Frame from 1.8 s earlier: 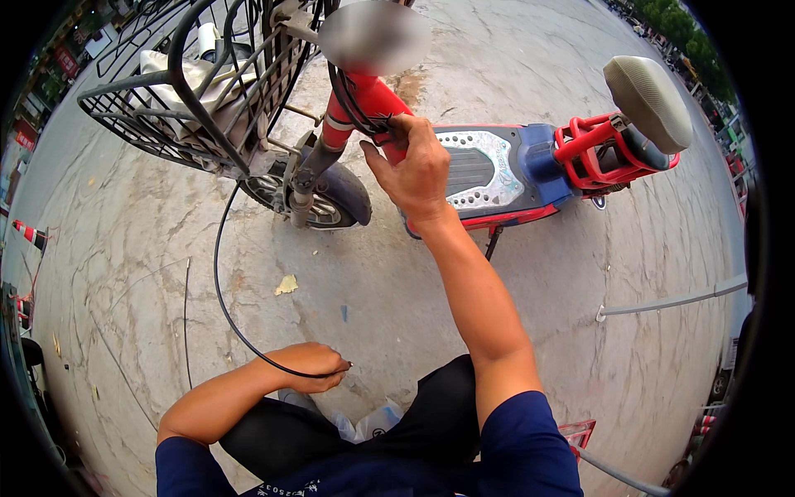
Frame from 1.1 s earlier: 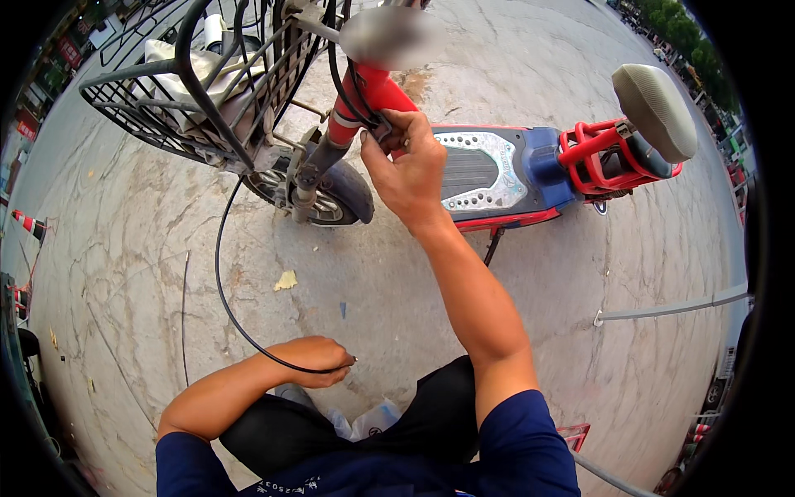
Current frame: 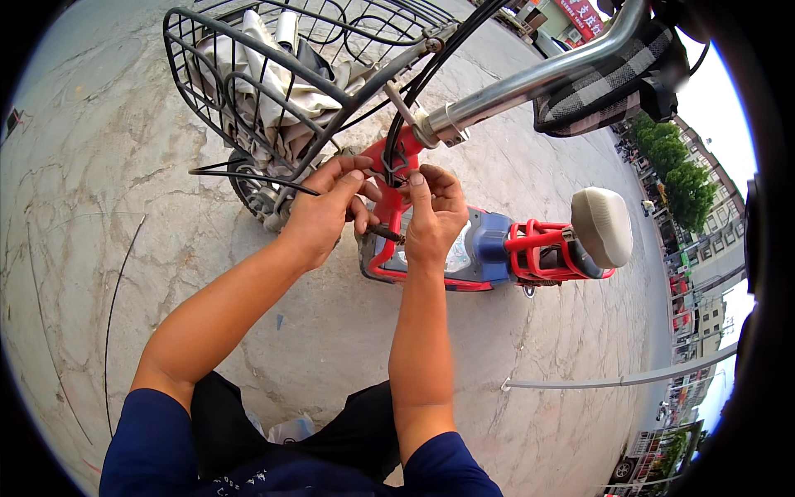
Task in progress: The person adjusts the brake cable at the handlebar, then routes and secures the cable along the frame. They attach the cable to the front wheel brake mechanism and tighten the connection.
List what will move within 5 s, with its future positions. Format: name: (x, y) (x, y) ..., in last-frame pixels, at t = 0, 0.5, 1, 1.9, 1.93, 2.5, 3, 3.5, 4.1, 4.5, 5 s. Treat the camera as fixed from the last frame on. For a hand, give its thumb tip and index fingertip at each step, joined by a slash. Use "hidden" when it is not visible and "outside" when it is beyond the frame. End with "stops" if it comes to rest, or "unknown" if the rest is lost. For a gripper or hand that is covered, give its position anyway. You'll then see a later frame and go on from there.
black brake cable: (217, 173) (221, 181) (223, 196) (252, 204) (255, 204) (255, 212) (250, 215) (257, 217) (249, 212) (248, 216) (250, 208)
ribbed black rubber boot: (386, 232) hidden hidden (436, 159) (435, 160) (435, 162) (427, 169) hidden hidden hidden hidden
left hand: (362, 182)/(372, 175) (380, 150)/(383, 154) (382, 127)/(383, 123) (402, 130)/(394, 105) (401, 128)/(392, 103) (394, 123)/(398, 102) (393, 121)/(402, 106) (395, 115)/(404, 106) (401, 124)/(413, 106) (404, 123)/(406, 107) (401, 115)/(405, 106)
right hand: (416, 172)/(422, 167) (397, 161)/(396, 156) (405, 144)/(400, 144) (409, 196)/(404, 201) (410, 197)/(404, 201) (382, 209)/(381, 215) (441, 174)/(464, 162) (412, 134)/(442, 108) (408, 129)/(452, 105) (418, 135)/(460, 109) (416, 128)/(443, 101)

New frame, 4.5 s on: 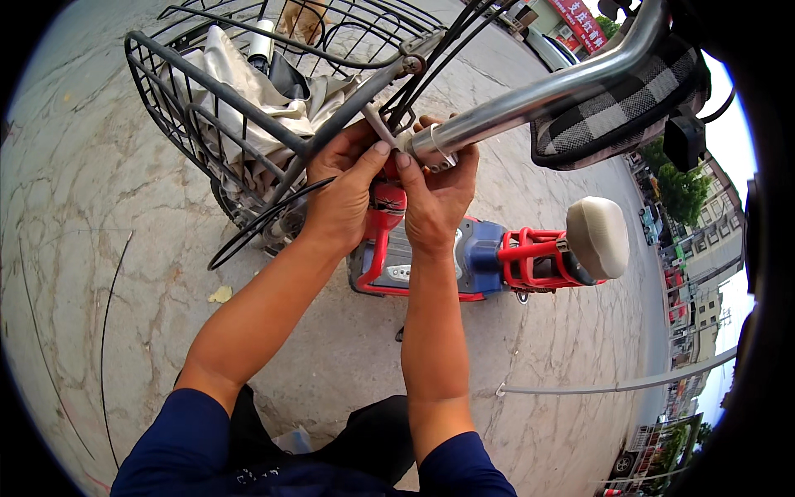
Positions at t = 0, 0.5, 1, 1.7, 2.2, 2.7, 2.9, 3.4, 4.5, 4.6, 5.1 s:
black brake cable: (224, 250) (225, 243) (222, 248) (225, 246) (228, 271) (189, 306) (203, 297) (223, 323) (238, 307) (238, 311) (237, 380)
ribbed black rubber boot: hidden hidden hidden hidden hidden (387, 325) (343, 367) (358, 290) (343, 233) (344, 236) (360, 305)
small metal cable-end nut: hidden hidden hidden hidden hidden (416, 308) (388, 295) (334, 269) hidden hidden (328, 285)
left hand: (386, 143)/(388, 125) (382, 136)/(388, 125) (383, 135)/(386, 130) (379, 133)/(383, 126) (365, 179)/(370, 152) (346, 333)/(343, 347) (335, 368)/(314, 373) (304, 311)/(300, 281) (309, 248)/(319, 239) (310, 251)/(319, 243) (326, 295)/(333, 278)
right hand: (402, 156)/(448, 125) (399, 148)/(430, 116) (396, 141)/(430, 113) (399, 140)/(426, 108) (397, 140)/(423, 113) (415, 279)/(414, 263) (340, 371)/(338, 356) (343, 290)/(342, 279) (330, 232)/(334, 227) (331, 234)/(335, 228) (347, 311)/(352, 292)

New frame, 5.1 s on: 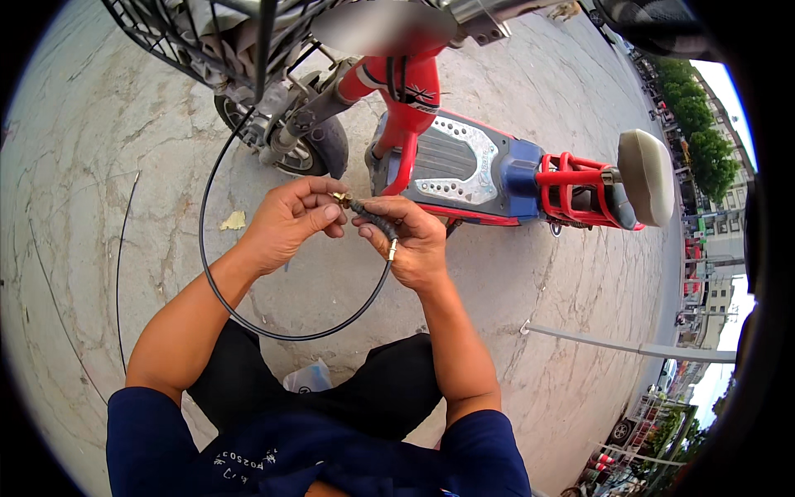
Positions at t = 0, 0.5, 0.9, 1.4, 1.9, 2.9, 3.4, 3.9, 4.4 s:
black brake cable: (236, 318) (210, 278) (206, 275) (201, 285) (210, 277) stops
ribbed black rubber boot: (378, 221) (349, 237) hidden hidden hidden hidden hidden hidden hidden
small metal cable-end nut: (339, 198) (330, 224) (319, 216) (318, 222) (319, 225) (325, 225) (319, 226) (326, 225) (327, 227)
left hand: (336, 210)/(346, 191) (333, 234)/(336, 224) (332, 223)/(330, 217) (327, 231)/(327, 225) (321, 228)/(317, 223) (328, 220)/(323, 229) (318, 212)/(310, 229) (325, 218)/(316, 240) (325, 211)/(317, 230)
right hand: (363, 229)/(368, 205) (352, 212)/(335, 225) (340, 213)/(329, 227) (338, 229)/(324, 242) (340, 231)/(333, 242) (341, 228)/(338, 240) (340, 228)/(341, 243) stops

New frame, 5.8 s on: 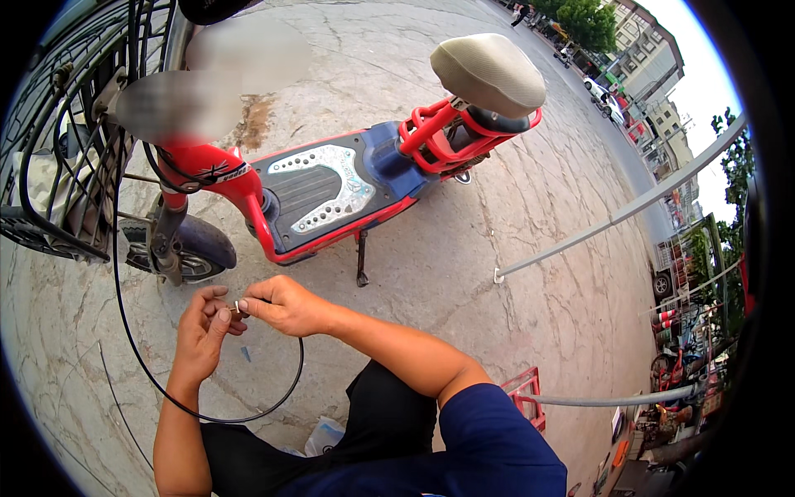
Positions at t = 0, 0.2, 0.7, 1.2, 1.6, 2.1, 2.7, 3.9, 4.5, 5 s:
black brake cable: (161, 390) (164, 391) (167, 389) (167, 388) (192, 406) (197, 405) (200, 404) (226, 347) (264, 344) (229, 356)
left hand: (223, 301)/(228, 303) (227, 309)/(232, 310) (214, 296)/(231, 297) (216, 297)/(241, 300) (209, 288)/(248, 292) (222, 294)/(257, 300) (234, 297)/(256, 307) (197, 251)/(205, 247) (197, 232)/(196, 239) (197, 243)/(200, 251)
right hand: (242, 306)/(252, 315) (242, 304)/(255, 314) (238, 317)/(249, 326) (245, 303)/(252, 312) (248, 295)/(253, 304) (252, 301)/(256, 311) (249, 299)/(255, 311) (193, 232)/(208, 231) (197, 234)/(212, 226) (190, 241)/(184, 233)

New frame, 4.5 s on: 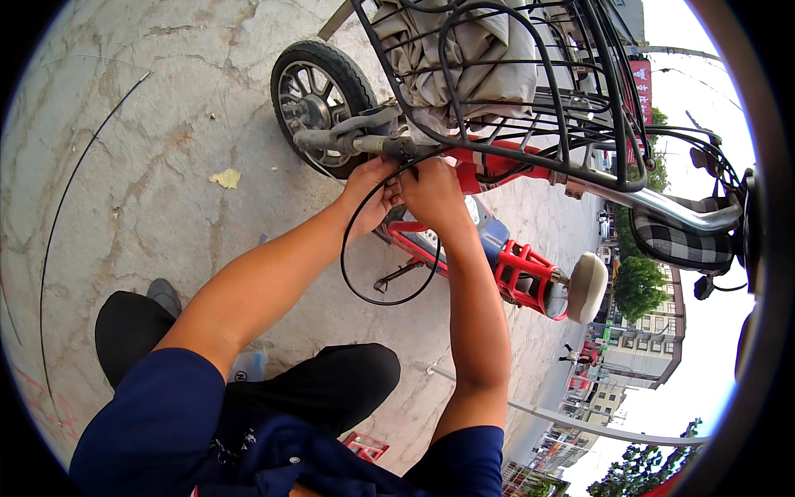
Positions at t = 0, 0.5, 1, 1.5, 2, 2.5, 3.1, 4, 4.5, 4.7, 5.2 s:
black brake cable: (347, 281) (306, 257) (410, 257) (416, 228) (291, 156) (363, 197) (329, 224) (354, 221) (345, 207) (334, 203) (324, 200)
ribbed black rubber boot: hidden (399, 163) (378, 166) (287, 160) (156, 152) (240, 178) (219, 207) hidden hidden hidden hidden
small metal cable-end nut: hidden hidden hidden hidden hidden (230, 159) (213, 196) hidden hidden hidden hidden
left hand: (397, 161)/(396, 166) (373, 158)/(372, 167) (357, 160)/(356, 170) (269, 159)/(268, 165) (145, 139)/(144, 149) (237, 152)/(232, 165) (216, 190)/(213, 202) (220, 128)/(218, 115) (216, 127)/(216, 115) (208, 131)/(210, 114) (209, 111)/(203, 112)
right hand: (406, 168)/(413, 175) (429, 185)/(418, 166) (472, 189)/(463, 181) (468, 206)/(452, 191) (367, 226)/(375, 214) (257, 207)/(272, 177) (220, 207)/(220, 201) (271, 207)/(272, 203) (267, 191)/(268, 188) (253, 192)/(255, 187) (241, 190)/(243, 184)

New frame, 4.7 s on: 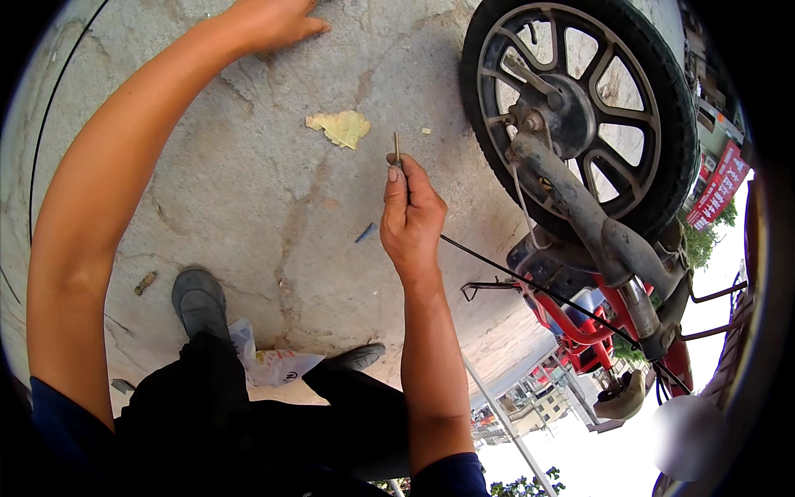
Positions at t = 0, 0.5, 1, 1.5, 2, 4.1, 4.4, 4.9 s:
black brake cable: (522, 278) (518, 278) (514, 282) (525, 276) (522, 280) (547, 283) (538, 281) (533, 300)
ribbed black rubber boot: hidden hidden (367, 181) (335, 120) (322, 113) (432, 81) (415, 72) (379, 70)
left hand: (326, 23)/outside outside (357, 130)/(368, 146) (336, 93)/(341, 117) (346, 109)/(351, 144) (454, 70)/(447, 116) (430, 53)/(440, 104) (387, 46)/(407, 93)
right hand: (391, 173)/(394, 160) (374, 171)/(379, 156) (353, 177)/(373, 148) (382, 184)/(393, 167) (360, 170)/(365, 153) (488, 148)/(495, 136) (452, 165)/(455, 142) (420, 195)/(421, 168)

